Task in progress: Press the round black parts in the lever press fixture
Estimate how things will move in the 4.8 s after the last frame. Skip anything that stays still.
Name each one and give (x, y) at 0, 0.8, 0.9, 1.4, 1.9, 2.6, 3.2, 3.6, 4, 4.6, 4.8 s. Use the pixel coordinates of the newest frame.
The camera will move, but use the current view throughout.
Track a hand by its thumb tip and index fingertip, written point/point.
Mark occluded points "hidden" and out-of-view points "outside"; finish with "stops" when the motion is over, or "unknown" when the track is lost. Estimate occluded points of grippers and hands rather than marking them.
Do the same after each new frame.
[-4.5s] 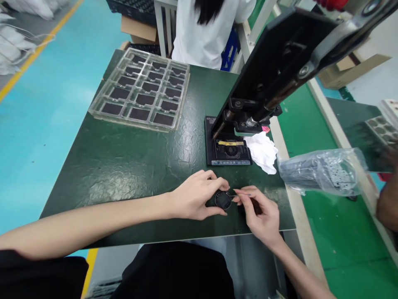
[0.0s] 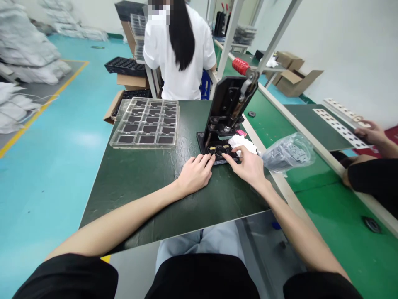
round black part: (225, 154) (269, 149) (276, 149) (314, 145) (338, 152) hidden hidden hidden hidden hidden hidden
round black part: (252, 114) (252, 114) (252, 114) (252, 114) (252, 114) (259, 128) (328, 167) (215, 188) (209, 191) (211, 188) (225, 190)
left hand: (208, 169)/(213, 156) (208, 164)/(214, 155) (208, 164)/(214, 155) (214, 164)/(220, 153) (211, 161)/(220, 152) (207, 162)/(216, 155) (207, 177)/(218, 171) (218, 196)/(219, 178) (215, 194)/(221, 181) (214, 195)/(218, 184) (212, 194)/(220, 183)
right hand: (221, 154)/(232, 155) (215, 146)/(224, 148) (216, 145)/(223, 146) (313, 144)/(320, 145) (328, 154)/(334, 157) (259, 129)/(260, 125) (345, 163)/(321, 166) (221, 185)/(221, 185) (243, 155)/(233, 157) (219, 143)/(218, 149) (219, 146)/(218, 149)

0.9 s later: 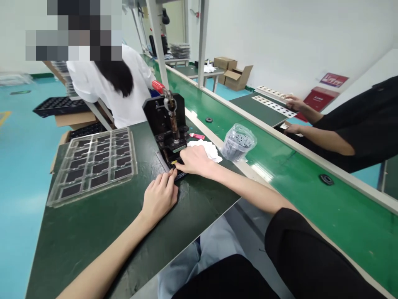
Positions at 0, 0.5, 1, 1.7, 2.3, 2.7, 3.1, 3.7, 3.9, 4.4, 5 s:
round black part: (226, 145) (250, 132) (278, 128) hidden hidden hidden hidden hidden hidden hidden hidden
round black part: (209, 120) (209, 120) (209, 120) (217, 128) (267, 146) (189, 203) (184, 208) (184, 205) (195, 202) (202, 199) (201, 197)
thin applicator stick: hidden hidden hidden hidden hidden hidden hidden (178, 162) (178, 163) (187, 155) (201, 188)
left hand: (173, 182)/(176, 171) (177, 180)/(180, 167) (175, 179)/(180, 167) (172, 181)/(178, 171) (175, 196)/(184, 185) (192, 210)/(188, 191) (189, 210)/(190, 194) (188, 211)/(188, 198) (185, 211)/(188, 197) (209, 214)/(196, 192) (205, 207)/(195, 195)
right hand: (175, 161)/(185, 158) (246, 133)/(255, 131) (272, 132)/(278, 132) (214, 130)/(215, 126) (270, 141)/(261, 147) (190, 198)/(192, 198) (197, 163)/(193, 167) (177, 158)/(180, 163) (179, 161)/(180, 163) (186, 153)/(189, 159) (199, 187)/(205, 194)

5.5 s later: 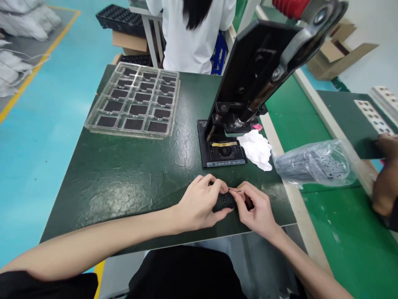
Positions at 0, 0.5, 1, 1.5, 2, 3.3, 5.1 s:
round black part: (226, 200) (230, 201) (229, 200) (226, 201) (225, 200) (224, 147) (225, 148)
thin applicator stick: (235, 190) (250, 182) (239, 196) (234, 194) (233, 195) (316, 216) hidden
left hand: (228, 210)/(225, 194) (228, 211)/(224, 195) (228, 211)/(225, 194) (229, 210)/(225, 195) (227, 210)/(226, 195) (227, 154)/(221, 141) (208, 161)/(212, 143)
right hand: (234, 192)/(235, 202) (246, 189)/(254, 169) (243, 190)/(241, 199) (236, 193)/(235, 200) (233, 194)/(234, 202) (329, 213)/(304, 208) outside/(381, 168)

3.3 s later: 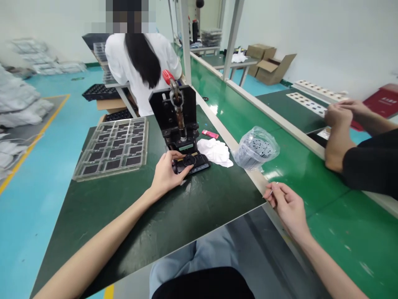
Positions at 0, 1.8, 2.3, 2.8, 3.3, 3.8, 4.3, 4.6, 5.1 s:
round black part: (187, 161) (188, 161) (188, 161) (188, 161) (188, 161) (188, 161) (193, 161) (217, 152) (268, 133)
red-handled press lever: (168, 76) (168, 76) (168, 81) (156, 60) (198, 129) (170, 78) stops
left hand: (190, 165)/(182, 157) (178, 176)/(177, 161) (172, 187)/(177, 170) (173, 188)/(178, 171) (173, 190)/(178, 173) (172, 191)/(178, 173) (172, 190)/(178, 172) (172, 187)/(179, 169) (174, 186)/(180, 167)
right hand: (273, 185)/(266, 189) (262, 142)/(247, 143) (167, 71)/(191, 86) (144, 81)/(170, 76) (180, 131)/(186, 125) (157, 62)/(179, 81) (185, 165)/(201, 159) (177, 161)/(195, 157) (264, 138)/(268, 134)

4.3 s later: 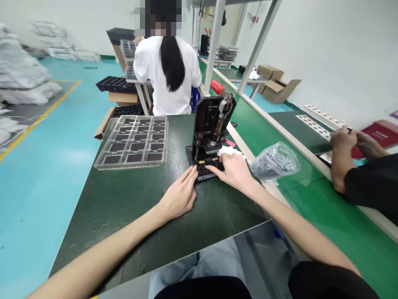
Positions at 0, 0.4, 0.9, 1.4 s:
round black part: (215, 164) (242, 158) (298, 147) (313, 144)
left hand: (192, 190)/(199, 173) (194, 187)/(203, 170) (195, 185)/(205, 168) (194, 182)/(204, 165)
right hand: (207, 167)/(221, 163) (201, 162)/(215, 160) (295, 151)/(295, 148) (305, 146)/(310, 148)

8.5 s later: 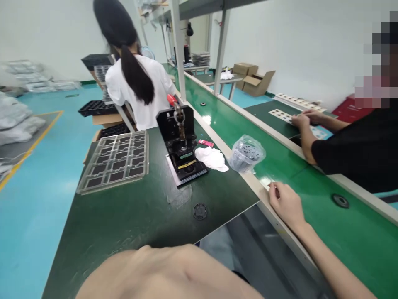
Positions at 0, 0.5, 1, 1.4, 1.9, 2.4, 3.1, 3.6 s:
thin applicator stick: hidden hidden hidden (263, 188) (248, 182) (188, 168) (188, 166) (195, 204)
right hand: (270, 188)/(268, 192) (278, 183)/(268, 183) (253, 175)/(248, 184) (254, 189)/(253, 186) (242, 185)/(241, 186) (185, 167)/(190, 169) (186, 164)/(192, 168) (196, 202)/(202, 208)

